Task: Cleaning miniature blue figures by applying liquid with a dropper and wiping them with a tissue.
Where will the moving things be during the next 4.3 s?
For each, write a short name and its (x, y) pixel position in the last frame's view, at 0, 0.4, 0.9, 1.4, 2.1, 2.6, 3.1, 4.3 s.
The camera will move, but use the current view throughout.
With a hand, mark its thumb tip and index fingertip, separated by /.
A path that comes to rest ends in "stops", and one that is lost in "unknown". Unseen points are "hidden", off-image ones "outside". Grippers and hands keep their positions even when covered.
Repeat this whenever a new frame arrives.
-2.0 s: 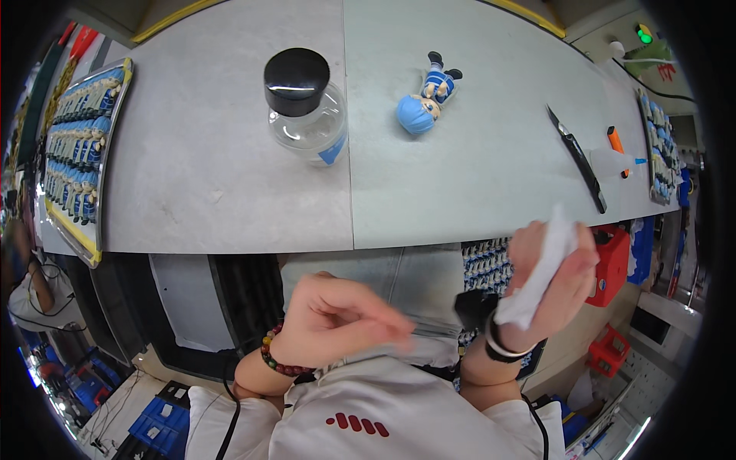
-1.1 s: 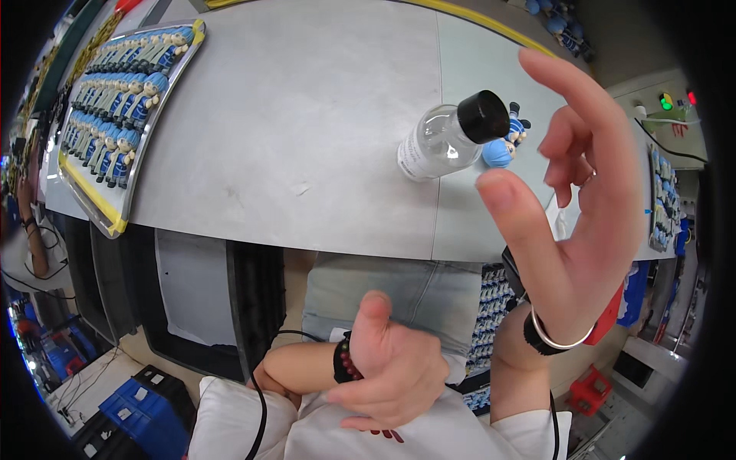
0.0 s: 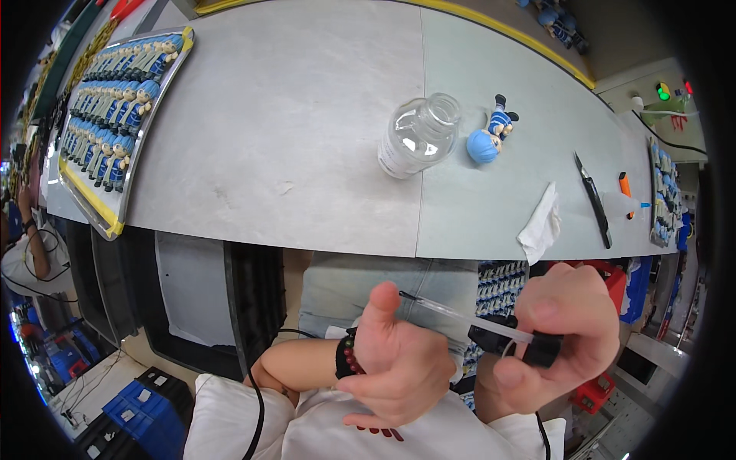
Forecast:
black bottle cap with brush applicator: (542, 348) (544, 344) (545, 337) (542, 343) (550, 350) (542, 341) (555, 339) hidden
left hand: (381, 265)/(338, 383) (401, 269)/(355, 383) unknown
right hand: (455, 400)/(527, 313) (471, 389)/(533, 310) (471, 386)/(536, 300) (471, 386)/(532, 305) (487, 378)/(548, 307) (495, 368)/(551, 292) (515, 364)/(568, 284) unknown

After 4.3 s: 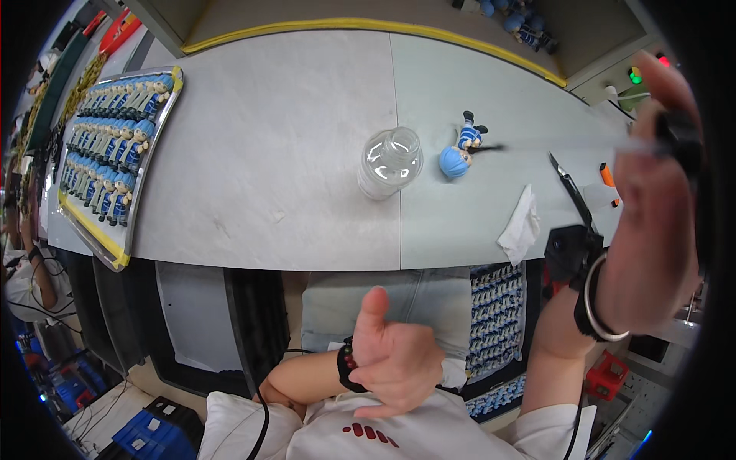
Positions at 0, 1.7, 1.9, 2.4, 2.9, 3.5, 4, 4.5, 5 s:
white tissue: (520, 227) (472, 308) (469, 313) (467, 321) (473, 305) (479, 308) (480, 311) (499, 304) (489, 310)
black bottle cap with brush applicator: (679, 143) (325, 133) stops
left hand: (370, 280)/(354, 374) (460, 332)/(468, 307) (458, 328)/(467, 317) (452, 341)/(458, 328) (446, 331)/(458, 303) (447, 335)/(450, 306) (446, 336)/(446, 305) (461, 360)/(449, 278) (457, 333)/(464, 324)
right hand: (664, 162)/(634, 69) (486, 315)/(495, 304) (482, 317)/(494, 305) (490, 309)/(506, 294) (508, 302)/(518, 284) (467, 318)/(464, 306) (472, 318)/(470, 303) (503, 307)/(496, 292) (479, 320)/(476, 305)

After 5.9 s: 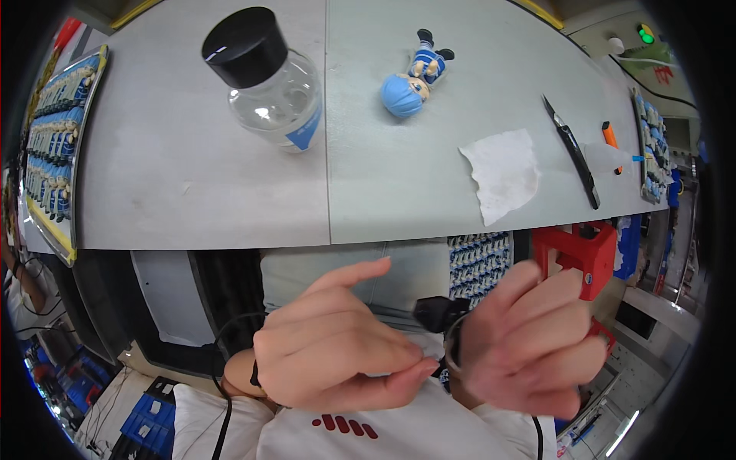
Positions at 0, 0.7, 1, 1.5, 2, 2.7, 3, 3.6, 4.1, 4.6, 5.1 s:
black bottle cap with brush applicator: (245, 47) (245, 47) (245, 47) (245, 47) (245, 47) hidden (595, 357) (576, 307) (582, 304) (696, 172) outside
left hand: (418, 357)/(406, 354) (451, 367)/(435, 366) (449, 366)/(435, 370) (426, 374)/(404, 374) (248, 286)/(271, 398) (319, 291)/(336, 310) (354, 282)/(346, 295) (385, 279)/(368, 297) (348, 281)/(353, 307) (332, 265)/(345, 319) (346, 265)/(330, 334)
right hand: (551, 394)/(530, 371) (559, 427)/(491, 406) (549, 418)/(491, 403) (605, 392)/(519, 392) (421, 123)/outside unknown

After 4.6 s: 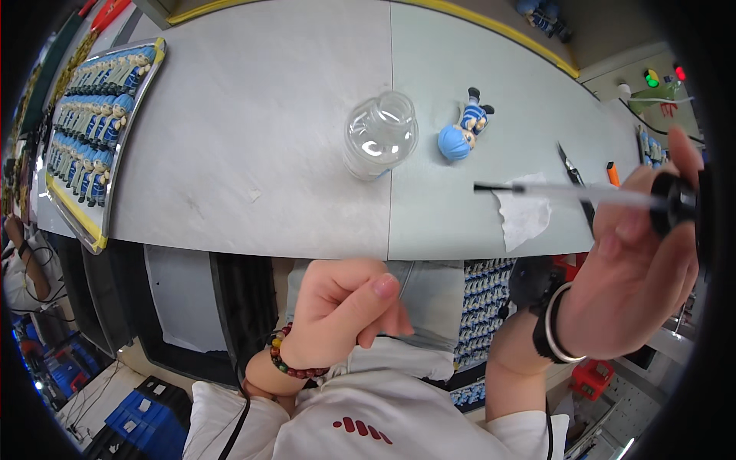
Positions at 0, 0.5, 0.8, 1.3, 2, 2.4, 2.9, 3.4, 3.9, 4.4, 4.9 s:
white tissue: (523, 212) (523, 212) (523, 212) (497, 305) (474, 310) (483, 318) (481, 325) (475, 312) (479, 331) (502, 317) (529, 302)
black bottle cap with brush applicator: (673, 204) (528, 46) (406, 105) stops
left hand: (386, 276)/(390, 324) (396, 278)/(374, 337) (417, 318)/(394, 354) (451, 317)/(428, 349) (446, 325)/(418, 332) (445, 325)/(412, 339) (440, 335)/(406, 351) (448, 339)/(416, 349) (454, 334)/(437, 336) (469, 355)/(453, 361) (464, 349)/(431, 365)
right hand: (699, 232)/(676, 134) (494, 21)/outside (587, 171)/(596, 112) (496, 321)/(504, 298) (460, 326)/(445, 308) (459, 327)/(446, 317) (460, 334)/(444, 333) (457, 313)/(436, 333) (450, 353)/(426, 325) (485, 319)/(460, 326) (550, 287)/(478, 288)

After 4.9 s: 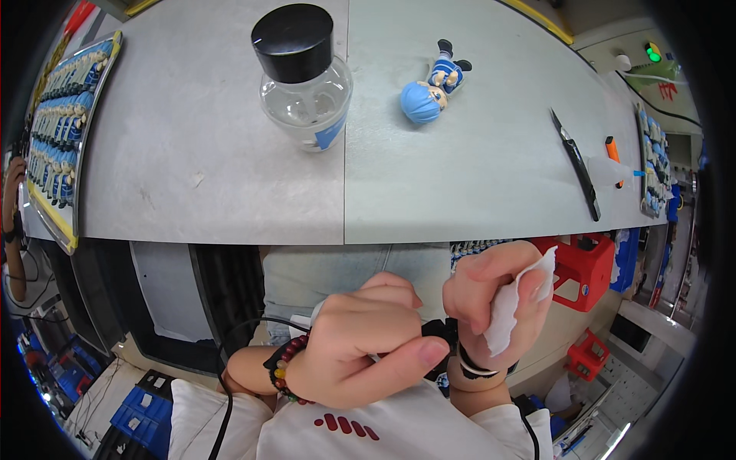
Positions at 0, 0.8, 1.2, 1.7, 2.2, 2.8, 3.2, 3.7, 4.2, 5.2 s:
white tissue: (515, 301) (472, 378) (467, 400) (462, 406) (458, 409) stops
left hand: (439, 348)/(402, 364) (422, 346)/(370, 373) (429, 369)/(385, 383) (437, 377)/(396, 388) (437, 380)/(404, 391) (439, 381)/(405, 392) (439, 382)/(410, 391) (435, 387)/(411, 391) stops
right hand: (544, 279)/(455, 277) (434, 373)/(453, 355) (426, 392)/(448, 380) (430, 404)/(473, 381) (433, 405)/(469, 390) (429, 410)/(466, 390) (427, 406)/(461, 391) (428, 408)/(465, 391) (423, 407)/(467, 387) (423, 406)/(464, 389)

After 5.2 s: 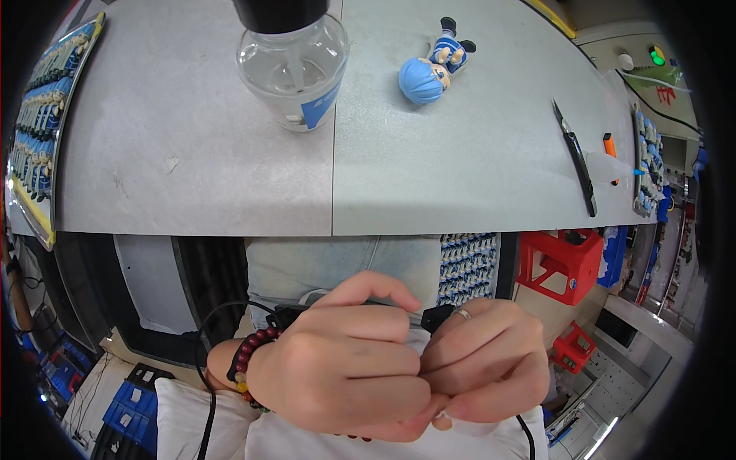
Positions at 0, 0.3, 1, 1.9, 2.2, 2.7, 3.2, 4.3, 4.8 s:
white tissue: (453, 417) (449, 411) (450, 419) (453, 420) (452, 422) (455, 346) (528, 164) hidden (521, 149)
left hand: (431, 392)/(410, 396) (424, 388)/(400, 392) (423, 391)/(403, 394) (424, 393)/(406, 397) (427, 396)/(400, 399) (402, 350)/(375, 359) (408, 327)/(385, 353) (368, 324)/(253, 342) (344, 256)/(210, 268)
right hand: (417, 411)/(461, 393) (416, 408)/(459, 391) (416, 413)/(458, 397) (417, 417)/(463, 396) (415, 416)/(462, 397) (413, 359)/(424, 337) (536, 166)/(566, 135) (323, 39)/outside unknown

